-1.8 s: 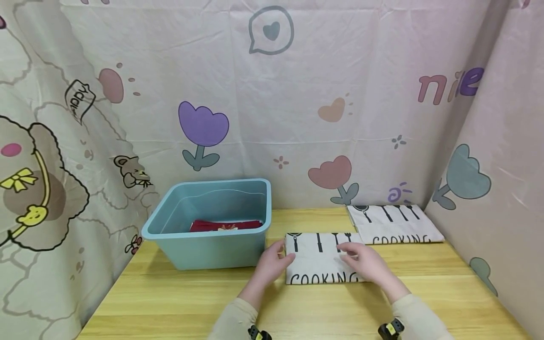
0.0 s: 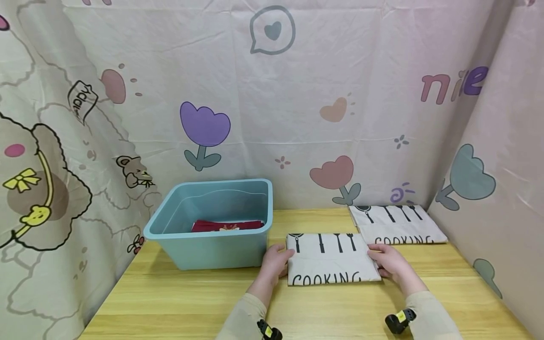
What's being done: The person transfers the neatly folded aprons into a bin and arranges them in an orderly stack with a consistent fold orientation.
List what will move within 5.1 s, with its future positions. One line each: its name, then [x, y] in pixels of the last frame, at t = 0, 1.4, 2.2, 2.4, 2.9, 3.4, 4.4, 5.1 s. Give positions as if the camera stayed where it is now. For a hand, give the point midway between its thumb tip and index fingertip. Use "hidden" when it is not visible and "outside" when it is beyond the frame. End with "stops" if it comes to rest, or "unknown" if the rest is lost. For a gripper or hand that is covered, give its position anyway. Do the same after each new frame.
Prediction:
folded white COOKING apron: [331, 259] [335, 256] [344, 245] [347, 242] [348, 232] [337, 220] [291, 202] [265, 200]
left hand: [283, 250] [286, 250] [291, 237] [293, 234] [294, 223] [281, 209] [233, 192] [207, 192]
right hand: [366, 252] [366, 247] [382, 237] [386, 234] [390, 225] [382, 214] [337, 195] [309, 192]

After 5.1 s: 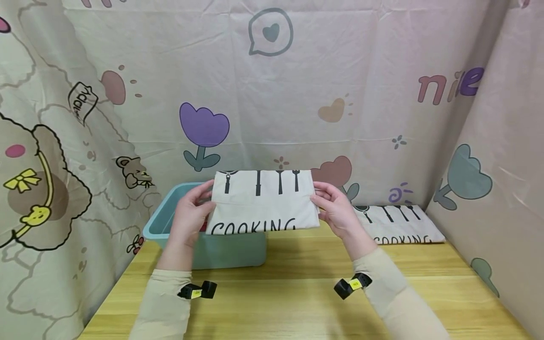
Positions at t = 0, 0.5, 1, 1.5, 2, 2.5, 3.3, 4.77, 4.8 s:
folded white COOKING apron: [264, 200] [245, 199] [229, 199] [219, 201] [215, 200] [230, 222] stops
left hand: [206, 192] [191, 191] [177, 192] [168, 194] [164, 193] [168, 196] [187, 200] [215, 219] [215, 220]
right hand: [307, 192] [287, 191] [271, 191] [259, 192] [253, 191] [262, 193] [291, 207] [358, 225] [359, 225]

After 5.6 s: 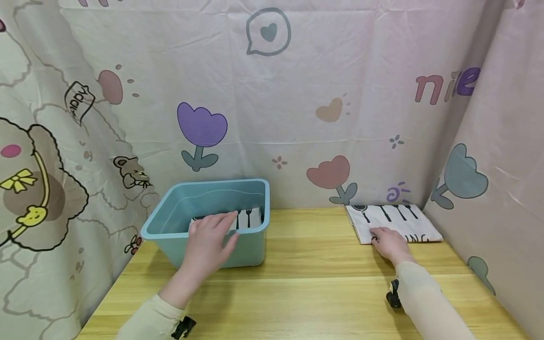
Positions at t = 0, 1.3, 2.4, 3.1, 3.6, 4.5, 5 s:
folded white COOKING apron: [394, 223] [372, 236] [344, 253] [338, 260] stops
left hand: [231, 227] [279, 224] [293, 242] [286, 247] [285, 250] [283, 247] [288, 249]
right hand: [370, 236] [345, 255] [318, 276] [312, 277] [344, 247] [372, 245] [372, 246]

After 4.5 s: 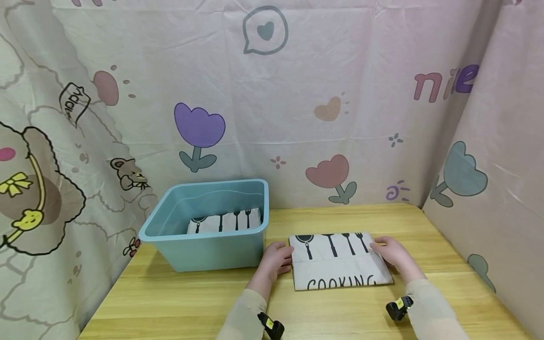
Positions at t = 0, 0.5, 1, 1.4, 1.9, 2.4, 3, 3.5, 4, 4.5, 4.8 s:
folded white COOKING apron: [337, 260] [339, 261] [337, 261] [337, 262] [338, 254] [343, 243] [349, 230] [335, 220] [312, 209] [288, 206] [273, 205]
left hand: [283, 248] [288, 249] [288, 252] [287, 252] [286, 244] [289, 230] [291, 216] [277, 204] [253, 192] [229, 190] [215, 189]
right hand: [372, 244] [372, 245] [372, 247] [371, 247] [375, 240] [382, 228] [390, 212] [379, 203] [358, 194] [334, 192] [319, 189]

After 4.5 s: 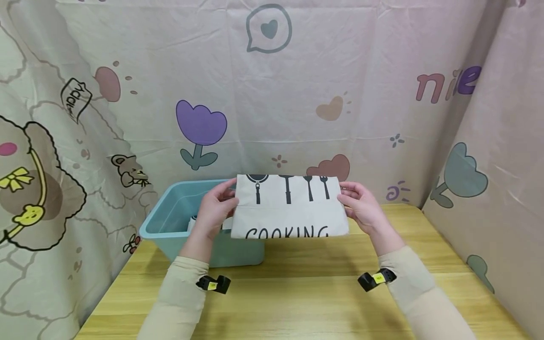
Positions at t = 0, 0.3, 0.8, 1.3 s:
folded white COOKING apron: [289, 205] [274, 203] [250, 200] hidden
left hand: [231, 188] [216, 187] [193, 185] unknown
right hand: [335, 191] [320, 188] [296, 185] unknown

